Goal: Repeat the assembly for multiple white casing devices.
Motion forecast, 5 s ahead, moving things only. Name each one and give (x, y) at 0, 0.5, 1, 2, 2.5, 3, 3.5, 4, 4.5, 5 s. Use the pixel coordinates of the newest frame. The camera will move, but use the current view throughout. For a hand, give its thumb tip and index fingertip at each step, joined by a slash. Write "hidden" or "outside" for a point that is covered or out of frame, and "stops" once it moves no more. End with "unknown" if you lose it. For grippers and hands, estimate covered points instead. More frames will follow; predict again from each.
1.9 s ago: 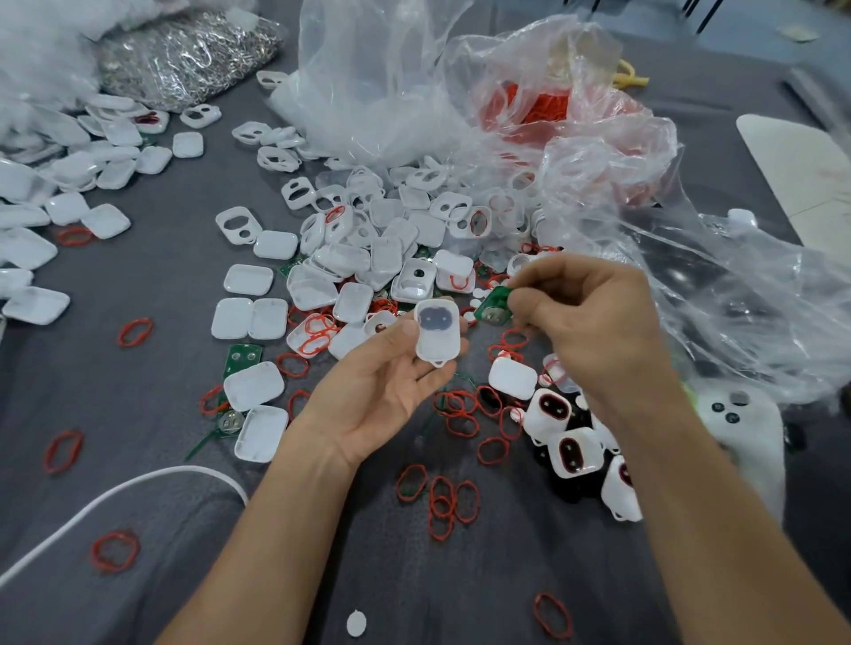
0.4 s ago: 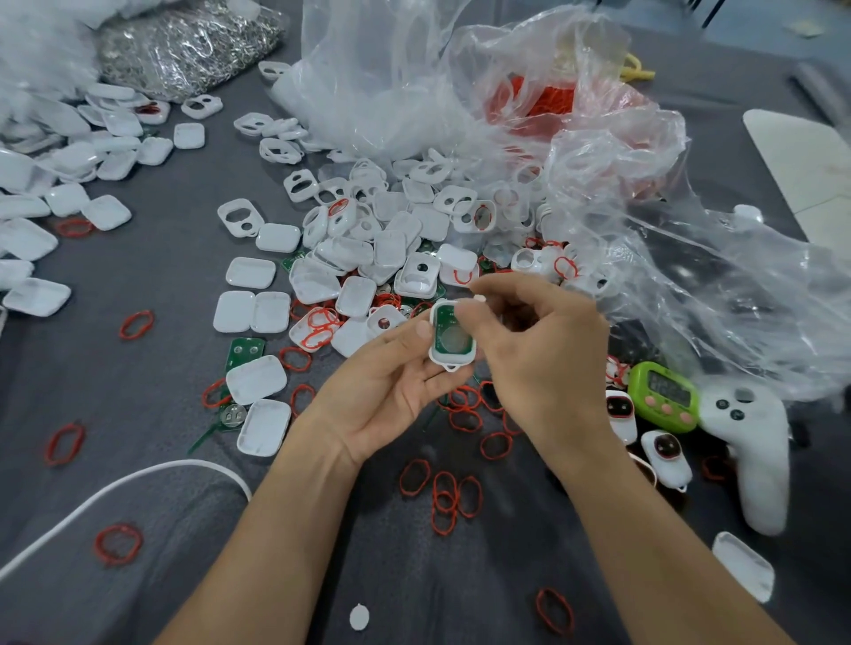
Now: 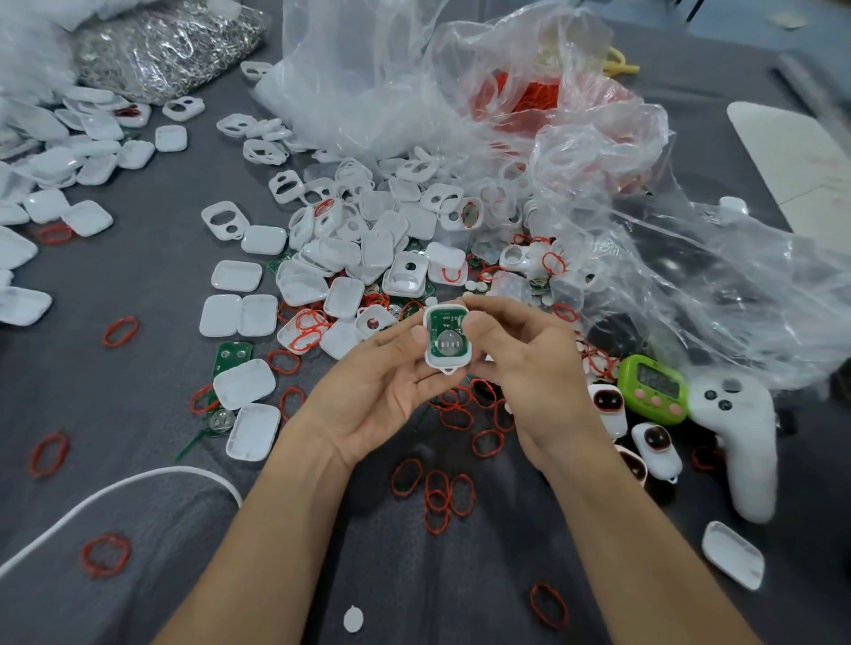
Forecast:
white casing front shell: (447, 338) (449, 350) (455, 352) (450, 368) (444, 357) (439, 354) (438, 356) (444, 352) stops
green circuit board: (447, 334) (447, 345) (454, 348) (452, 361) (444, 353) (438, 348) (437, 348) (445, 350) stops
left hand: (441, 328)/(467, 311) (443, 340)/(468, 322) (443, 343)/(467, 325) (439, 355)/(466, 341) (431, 345)/(462, 334) (448, 354)/(458, 335) (443, 355)/(448, 336) (426, 344)/(454, 328) (431, 337)/(461, 324) (429, 339)/(454, 326)
right hand: (465, 317)/(454, 307) (459, 324)/(451, 325) (467, 329)/(455, 327) (450, 376)/(444, 350) (454, 381)/(448, 337) (464, 369)/(443, 335) (474, 362)/(444, 337) (466, 371)/(451, 334) (458, 373)/(444, 340) (453, 370)/(449, 348)

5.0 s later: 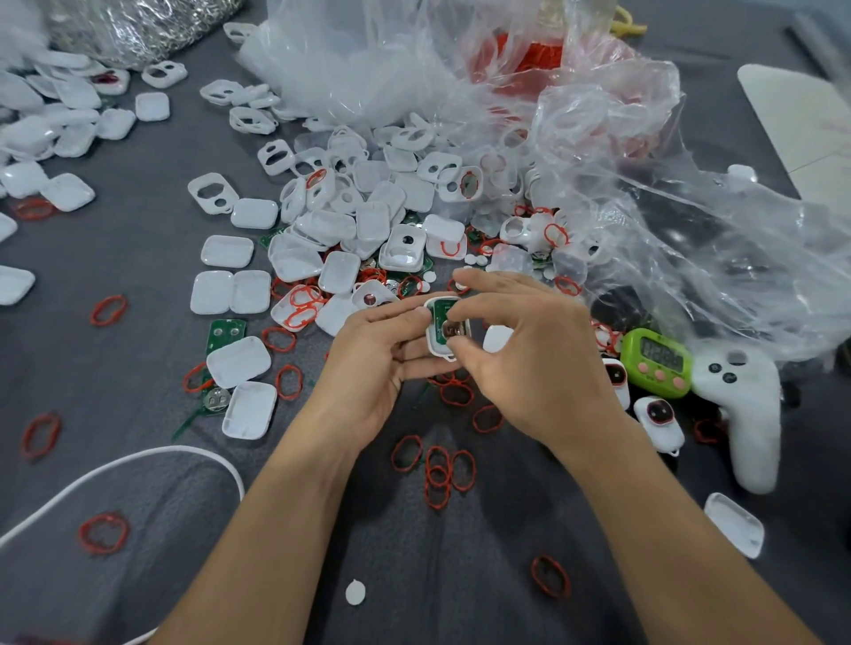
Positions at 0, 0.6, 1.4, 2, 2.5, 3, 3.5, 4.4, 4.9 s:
white casing front shell: (445, 327) (450, 329) (451, 332) (451, 335) stops
left hand: (427, 314)/(454, 300) (428, 314)/(458, 303) (432, 312)/(463, 304) (435, 313)/(464, 306) (437, 316)/(465, 305) (443, 346)/(463, 312) (448, 346)/(466, 315) (443, 336)/(463, 312) (447, 331)/(464, 312)
right hand: (453, 345)/(449, 322) (460, 349)/(454, 331) (461, 344)/(455, 325) (461, 348)/(454, 324) (464, 348)/(460, 337) (461, 341)/(459, 311) (469, 344)/(469, 329) (469, 339)/(473, 327) (464, 344)/(464, 330)

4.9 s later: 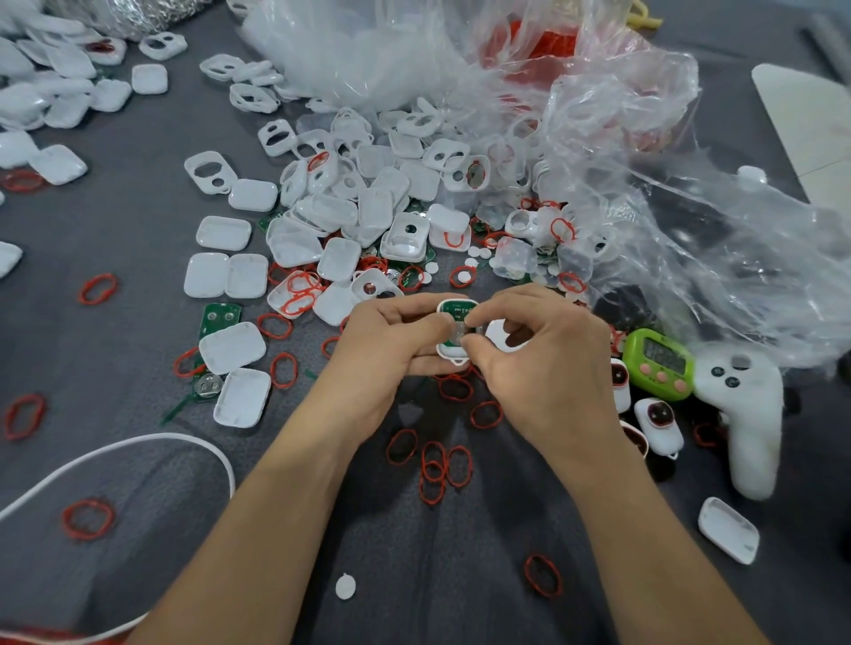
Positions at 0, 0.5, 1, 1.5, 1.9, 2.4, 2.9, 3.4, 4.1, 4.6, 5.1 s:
white casing front shell: (457, 331) (460, 343) (460, 345) (455, 332) (447, 320) (441, 318) (445, 317) (442, 313) (446, 315) (443, 324) (445, 338)
green circuit board: (457, 321) (460, 338) (461, 338) (455, 327) (449, 317) (443, 314) (445, 315) (437, 306) hidden hidden hidden
white back cover: (503, 335) (503, 335) (503, 335) (503, 335) (503, 335) (519, 340) (523, 311) (456, 316) (448, 307) (442, 317) (452, 333)
left hand: (448, 324)/(467, 305) (453, 341)/(476, 318) (455, 337)/(479, 315) (449, 324)/(469, 308) (442, 309)/(456, 294) (432, 297)/(452, 292) (424, 288)/(455, 292) (421, 305)/(452, 289) (436, 303)/(456, 289) (433, 309)/(452, 288) (436, 314)/(456, 300)
right hand: (465, 338)/(465, 324) (469, 320)/(466, 306) (472, 321)/(472, 326) (467, 333)/(461, 315) (589, 322)/(570, 309) (508, 351)/(509, 325) (518, 326)/(494, 297) (452, 340)/(459, 304) (439, 307)/(454, 319) (458, 301)/(446, 301) (459, 309)/(449, 311)

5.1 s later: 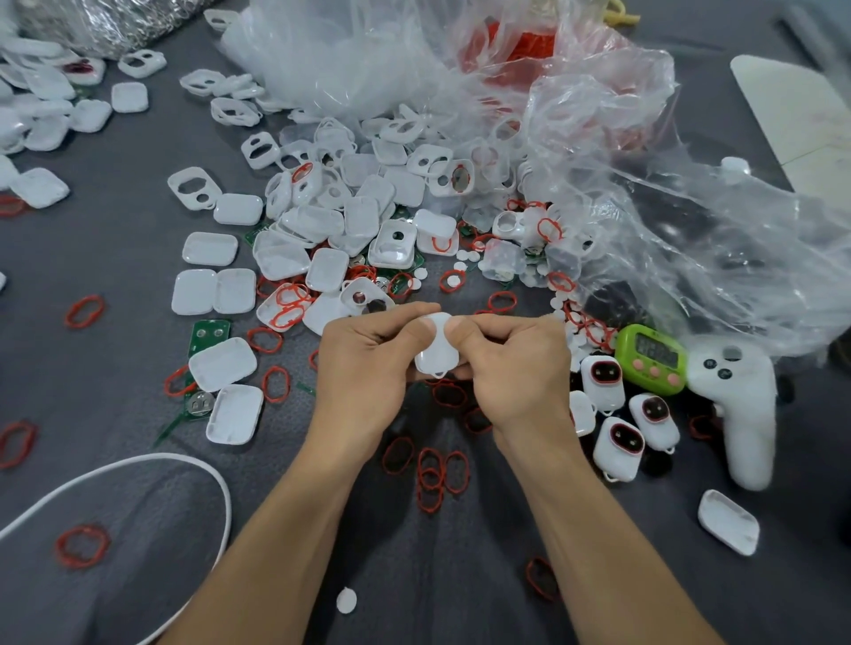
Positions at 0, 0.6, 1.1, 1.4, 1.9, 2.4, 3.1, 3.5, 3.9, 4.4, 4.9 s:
white casing front shell: (436, 344) (441, 343) (447, 348) (459, 310) (444, 318) (456, 346) (452, 351) (453, 358) (483, 377) (515, 444) hidden
white back cover: (436, 343) (443, 341) (448, 347) (459, 309) (442, 316) hidden hidden hidden hidden hidden hidden
left hand: (427, 320)/(445, 306) (443, 324)/(450, 286) (440, 325)/(445, 303) (464, 341)/(468, 312) (436, 356)/(440, 353) (448, 338)/(469, 297) (438, 338)/(470, 319) (467, 343)/(483, 324) (495, 358)/(515, 349) (486, 336)/(526, 310) (467, 315)/(487, 260)
right hand: (448, 314)/(438, 317) (456, 336)/(447, 337) (453, 339)/(440, 337) (467, 316)/(469, 314) (422, 336)/(431, 289) (455, 340)/(434, 336) (438, 371)/(421, 350) (453, 383)/(426, 363) (500, 400)/(490, 375) (494, 462)/(498, 416) (573, 346)/(577, 304)

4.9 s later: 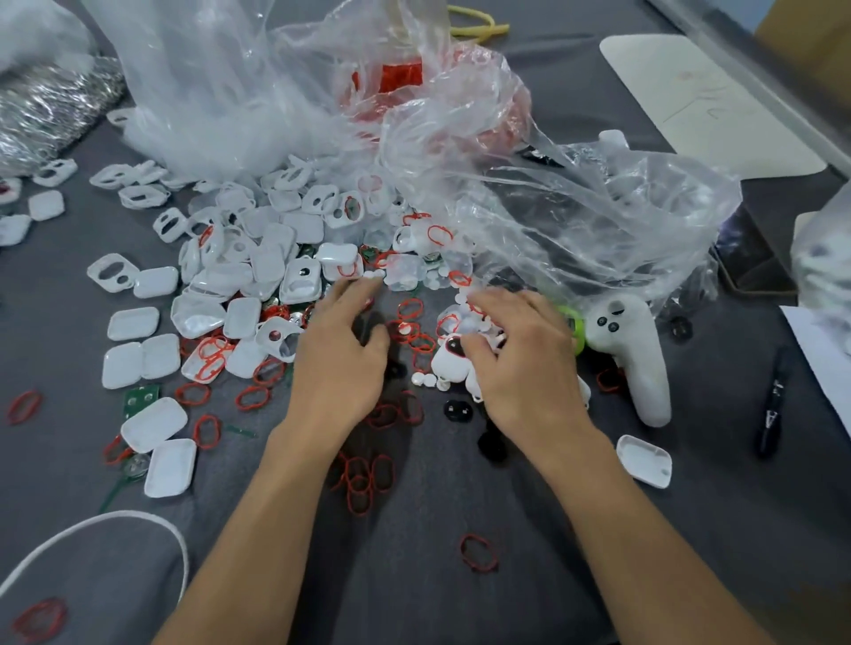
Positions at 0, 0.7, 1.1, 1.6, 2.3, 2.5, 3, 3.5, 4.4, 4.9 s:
white casing front shell: (300, 279) (288, 284) (352, 304) (320, 330) (343, 349) (368, 350) (377, 364) (382, 364) (386, 368) (374, 378)
red oval ring: hidden hidden hidden hidden (371, 322) (367, 340) (379, 351) (385, 351) (386, 354) (384, 360)
left hand: (376, 329)/(381, 276) (288, 289)/(296, 270) (361, 310)/(356, 284) (296, 307)/(342, 300) (371, 346)/(357, 312) (376, 360)/(375, 317) (367, 366)/(391, 331) (371, 367)/(387, 333) (373, 371)/(386, 336) (381, 382)/(390, 340)
right hand: (472, 334)/(468, 296) (360, 265)/(340, 242) (359, 309)/(362, 302) (404, 308)/(392, 311) (377, 313)/(367, 311) (377, 331)/(369, 330) (384, 337)/(376, 349) (388, 333)/(385, 346) (401, 361)/(375, 347) (381, 348)/(367, 347)

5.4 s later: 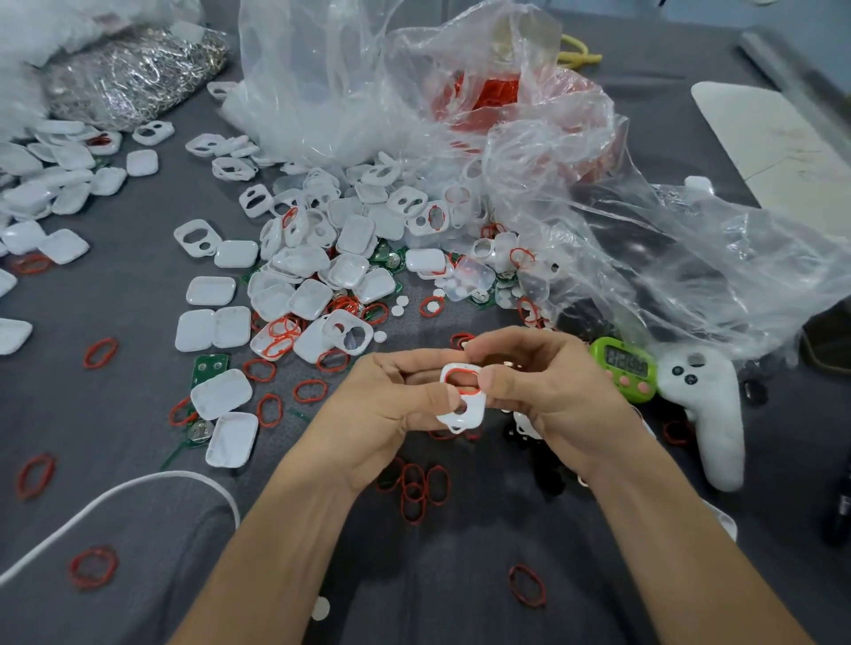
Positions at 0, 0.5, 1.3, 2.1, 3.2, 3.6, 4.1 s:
white casing front shell: (461, 398) (457, 398) (462, 347) (406, 355) (488, 397) (470, 407) (463, 384)
red oval ring: (463, 380) (459, 383) hidden (402, 342) hidden hidden (456, 385)
black oval lens: hidden hidden hidden hidden (490, 386) (478, 402) (450, 384)
left hand: (459, 404)/(476, 364) (462, 401)/(471, 363) (468, 360)/(473, 326) (384, 326)/(426, 331) (503, 434)/(502, 366) (482, 447)/(487, 375) (474, 409)/(483, 342)
right hand: (477, 382)/(469, 358) (462, 380)/(468, 361) (456, 373)/(452, 370) (528, 445)/(507, 437) (493, 386)/(495, 386) (490, 414)/(488, 417) (471, 376)/(453, 380)

